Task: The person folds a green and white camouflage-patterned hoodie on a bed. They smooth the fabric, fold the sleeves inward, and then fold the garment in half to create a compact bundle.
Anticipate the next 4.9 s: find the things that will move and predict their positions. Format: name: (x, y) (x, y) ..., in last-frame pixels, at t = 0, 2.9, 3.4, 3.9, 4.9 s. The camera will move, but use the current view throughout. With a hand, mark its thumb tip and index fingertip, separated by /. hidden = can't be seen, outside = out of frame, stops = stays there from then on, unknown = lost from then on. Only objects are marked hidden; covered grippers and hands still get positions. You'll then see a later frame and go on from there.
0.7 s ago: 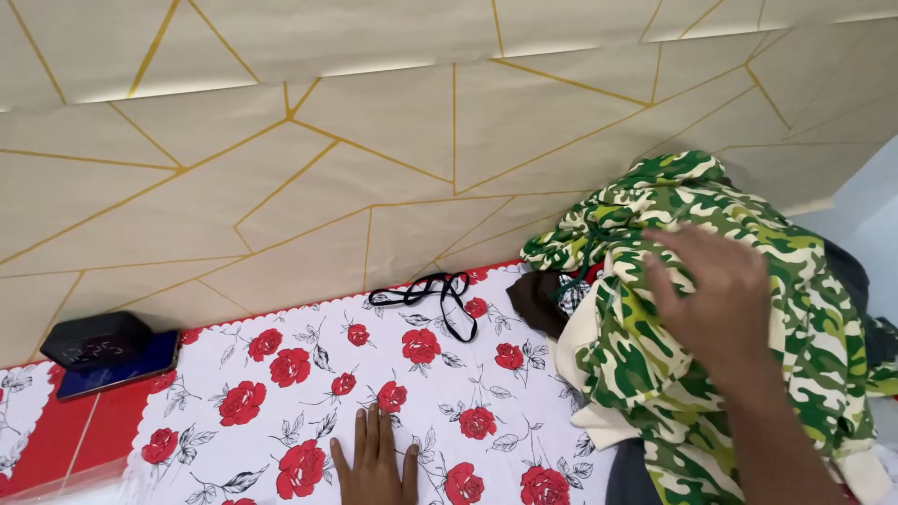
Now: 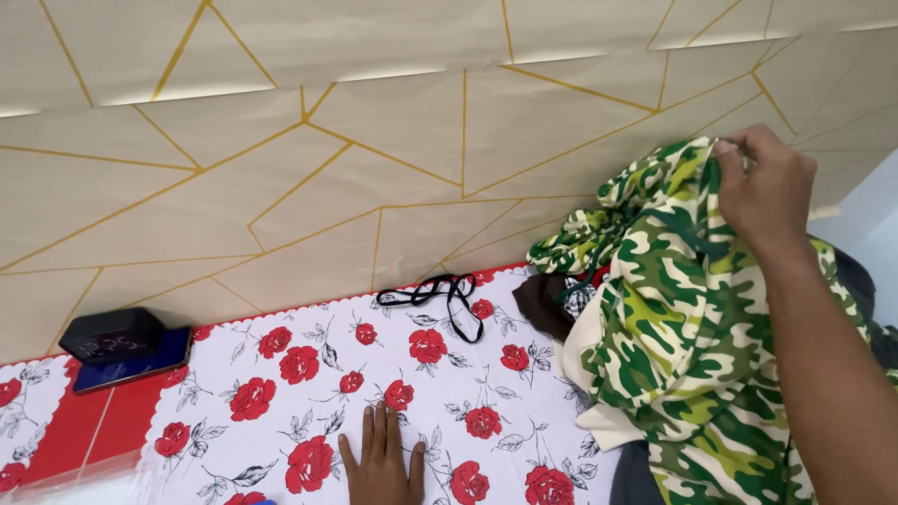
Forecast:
green camouflage hoodie: (681, 302) (340, 439) (340, 440) (353, 445) (395, 431)
left hand: (420, 442)/(390, 408) outside outside/(141, 413) unknown
right hand: (722, 144)/(720, 147) (581, 458)/(527, 434) (432, 391)/(419, 345) (518, 367)/(500, 353) (512, 336)/(509, 331)

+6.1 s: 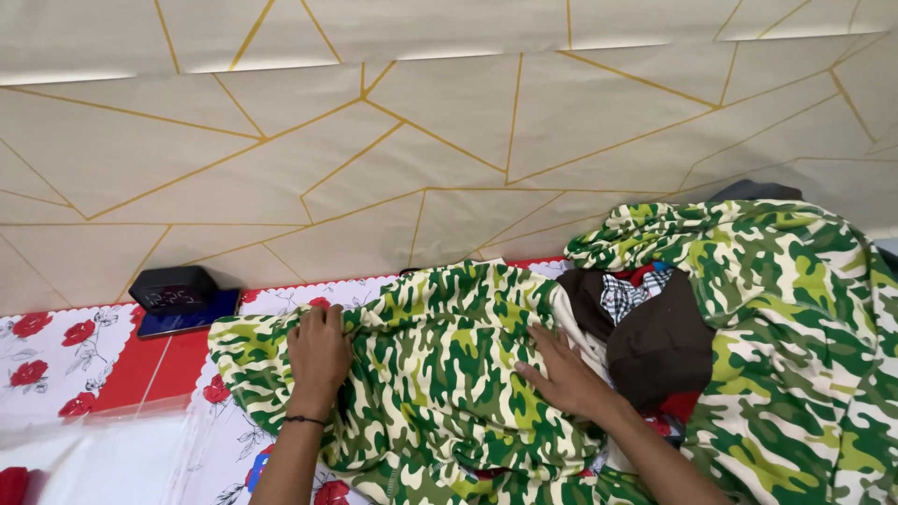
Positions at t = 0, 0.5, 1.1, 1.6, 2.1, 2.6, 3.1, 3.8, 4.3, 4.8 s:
green camouflage hoodie: (435, 386) (430, 390) (437, 379) (416, 377) (446, 367) (455, 360) (457, 382) (446, 381) (443, 382) (431, 384)
left hand: (347, 334)/(338, 311) (317, 356)/(293, 331) (424, 322)/(417, 288) (537, 291)/(542, 293) (475, 190)/(480, 183) (489, 170)/(484, 164) (484, 306)/(471, 271) (336, 343)/(307, 319) (327, 345)/(313, 328) (338, 341)/(319, 314)
right hand: (521, 364)/(532, 326) (572, 367)/(567, 324) (586, 390)/(601, 392) (607, 407)/(622, 401) (592, 348)/(586, 347) (647, 427)/(640, 406) (598, 457)/(590, 407) (583, 491)/(571, 437) (584, 489)/(571, 435) (589, 406)/(594, 363)

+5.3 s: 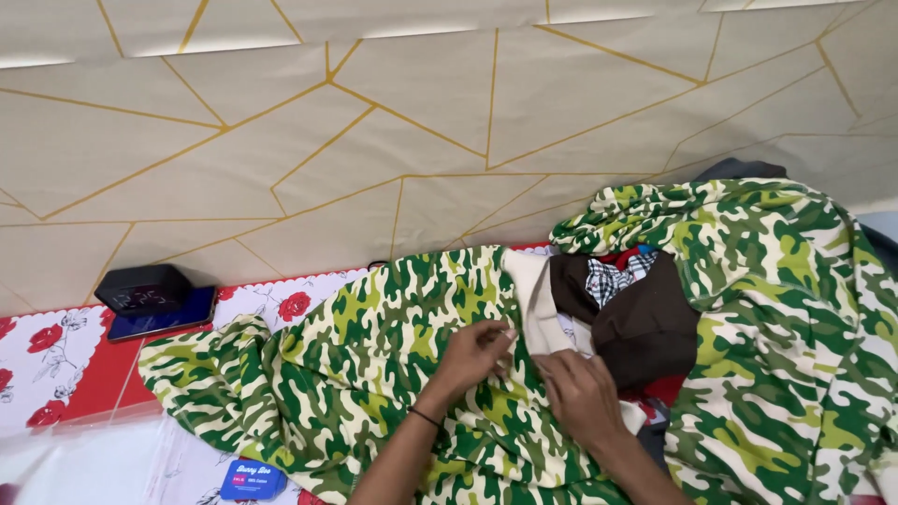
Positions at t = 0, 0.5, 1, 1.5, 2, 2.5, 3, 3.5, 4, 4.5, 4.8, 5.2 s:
green camouflage hoodie: (393, 379) (383, 375) (383, 376) (383, 377) (384, 378) (384, 378) (399, 374) (395, 373) (400, 378) (415, 382) (413, 387) (409, 387)
left hand: (513, 338)/(512, 332) (497, 345)/(504, 326) (510, 339)/(505, 321) (514, 343)/(505, 321) (515, 344)/(504, 321) (512, 342)/(505, 322) (527, 318)/(543, 295) (537, 341)/(542, 310) (527, 339)/(532, 310) (264, 355)/(254, 366) (260, 418)/(241, 444) (232, 437)/(242, 434)
right hand: (548, 374)/(536, 356) (523, 401)/(507, 397) (522, 403)/(508, 403) (522, 402)/(508, 404) (521, 402)/(508, 404) (523, 401)/(510, 401) (615, 351)/(599, 343) (606, 369)/(590, 369) (607, 392)/(557, 367) (514, 444)/(506, 432) outside (474, 472)/(476, 472)

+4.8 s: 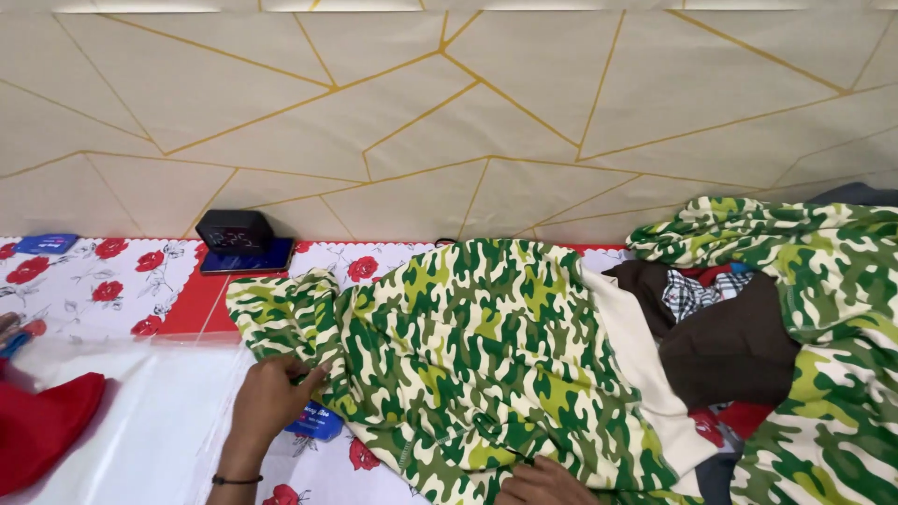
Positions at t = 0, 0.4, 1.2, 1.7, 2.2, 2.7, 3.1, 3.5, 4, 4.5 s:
green camouflage hoodie: (470, 365) (468, 364) (465, 361) (465, 363) (464, 366) (451, 361) (449, 360) (454, 358) (454, 369) (458, 369)
blue clothing label tags: (314, 422) (314, 422) (304, 419) (259, 468) stops
left hand: (328, 366)/(307, 386) (301, 378)/(309, 377) (326, 419)/(304, 405) (277, 465)/(259, 446) (280, 356)/(270, 357) (278, 347)/(250, 330) (407, 318)/(389, 287) (449, 372)/(452, 324) outside/(543, 503) (471, 473)/(471, 415)
right hand: outside (523, 459)/(524, 460) (520, 452)/(524, 452) (517, 457)/(518, 453) (502, 483)/(484, 428) (514, 421)/(509, 369) (516, 303)/(523, 273) (537, 326)/(543, 280) (579, 368)/(575, 321) (576, 388)/(575, 333)

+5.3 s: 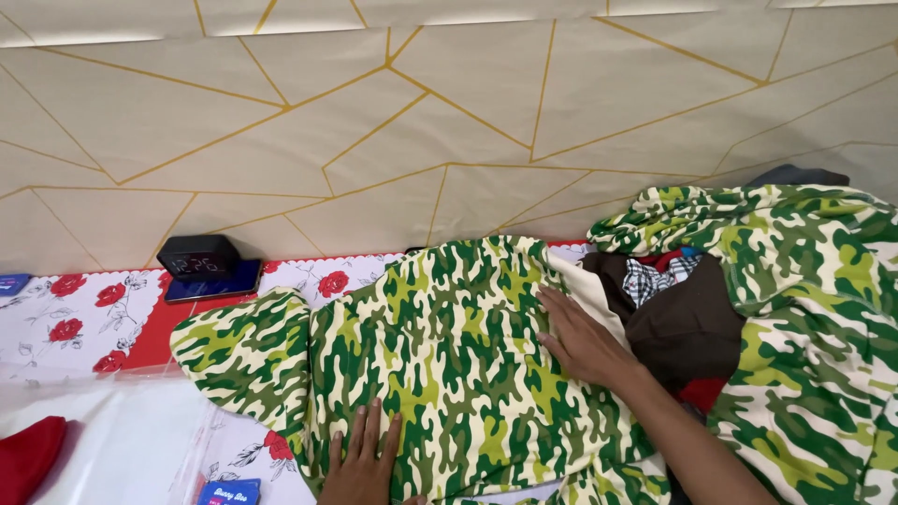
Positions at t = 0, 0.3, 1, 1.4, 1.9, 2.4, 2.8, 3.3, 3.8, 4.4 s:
left hand: (436, 497)/(398, 411) outside/(401, 417) outside/(437, 431) outside/(416, 482) (380, 501)/(390, 494) (371, 499)/outside outside/(382, 479) outside/(361, 474) (328, 500)/(348, 468) (342, 360)/(317, 338)
right hand: (540, 337)/(540, 294) (536, 318)/(544, 278) (557, 397)/(559, 337) (607, 475)/(579, 448) (646, 458)/(619, 428) (659, 440)/(637, 402) (669, 436)/(651, 412) (687, 441)/(668, 404) (693, 418)/(670, 402) (634, 352)/(643, 342)

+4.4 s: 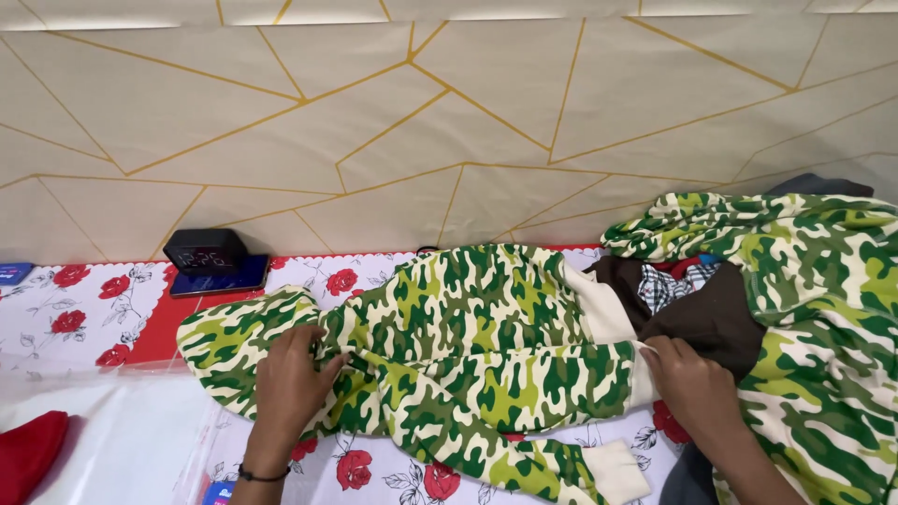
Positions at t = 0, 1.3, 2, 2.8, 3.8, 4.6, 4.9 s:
left hand: (347, 359)/(322, 336) (261, 398)/(262, 417) (274, 417)/(264, 421) (281, 414)/(277, 416) (339, 435)/(328, 393) (323, 418)/(320, 389) (319, 417)/(316, 396)
right hand: (644, 358)/(653, 348) (656, 387)/(650, 383) (655, 398)/(649, 388) (652, 389)/(647, 372) (604, 384)/(593, 394) (519, 295)/(469, 271) (499, 270)/(479, 264)

